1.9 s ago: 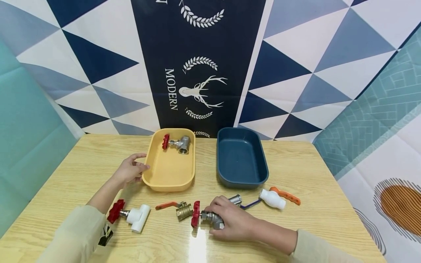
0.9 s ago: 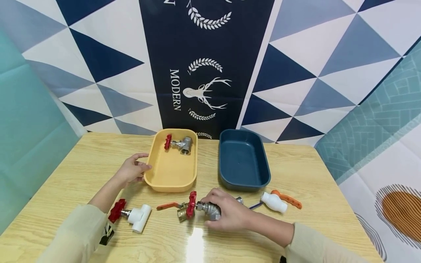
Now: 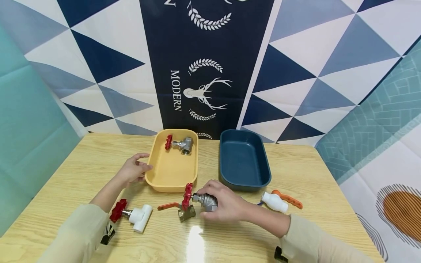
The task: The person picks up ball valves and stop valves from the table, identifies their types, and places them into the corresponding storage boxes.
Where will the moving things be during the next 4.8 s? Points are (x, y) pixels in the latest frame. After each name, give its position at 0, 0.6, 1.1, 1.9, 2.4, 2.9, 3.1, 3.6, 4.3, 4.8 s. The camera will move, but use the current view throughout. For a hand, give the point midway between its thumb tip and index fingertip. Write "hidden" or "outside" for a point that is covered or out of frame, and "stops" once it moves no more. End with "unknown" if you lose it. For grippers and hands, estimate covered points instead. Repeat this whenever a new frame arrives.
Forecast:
silver metal stop valve with red handwheel: (203, 199) (200, 196) (197, 188) (193, 180) (188, 177) (182, 171) (181, 169) (178, 166) (175, 164) (174, 164)
right hand: (206, 205) (203, 201) (200, 193) (196, 186) (191, 182) (186, 177) (185, 175) (182, 170) (180, 168) (179, 168)

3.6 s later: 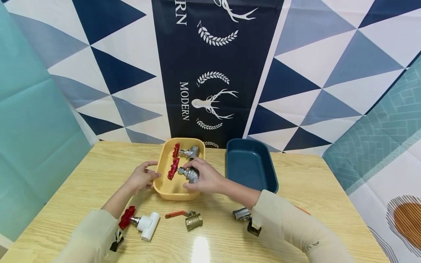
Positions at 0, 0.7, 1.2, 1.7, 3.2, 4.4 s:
silver metal stop valve with red handwheel: (186, 173) (183, 171) (182, 171) (181, 170) (178, 166) (175, 164)
right hand: (190, 177) (188, 175) (187, 175) (187, 174) (184, 170) (181, 167)

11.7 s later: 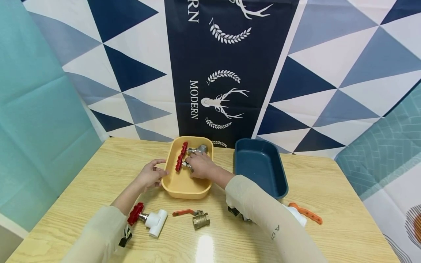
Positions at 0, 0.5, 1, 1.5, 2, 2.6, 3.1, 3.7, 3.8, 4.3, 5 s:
left hand: (174, 167) (174, 166) (174, 167) (174, 167) (170, 167) (160, 175) (163, 190) (169, 205) (170, 208) (168, 218) (166, 222)
right hand: (195, 169) (195, 169) (194, 168) (198, 162) (209, 156) (215, 159) stops

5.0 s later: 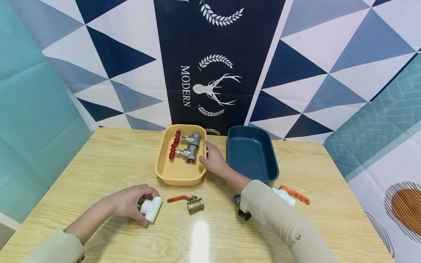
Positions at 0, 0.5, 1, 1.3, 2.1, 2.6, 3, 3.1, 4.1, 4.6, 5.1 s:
white plastic stop valve with red handwheel: (145, 206) (144, 207) (144, 207) (144, 205) (144, 199) (146, 192) (149, 185) (149, 183) (155, 168) (159, 163) (162, 159)
left hand: (160, 210) (160, 211) (161, 210) (161, 207) (161, 203) (162, 196) (165, 188) (166, 187) (171, 172) (174, 167) (178, 161)

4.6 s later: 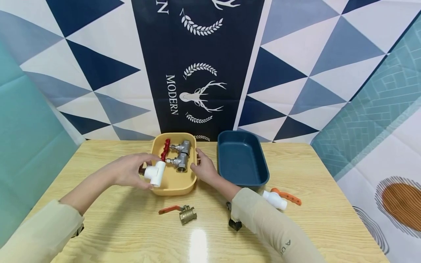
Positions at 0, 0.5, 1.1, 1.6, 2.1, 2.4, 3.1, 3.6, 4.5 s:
white plastic stop valve with red handwheel: (147, 172) (151, 168) (155, 162) (158, 160) (160, 156) (161, 154) (166, 152) (169, 150) (173, 147)
left hand: (163, 175) (167, 170) (170, 165) (173, 161) (175, 158) (176, 156) (181, 154) (182, 151) (186, 149)

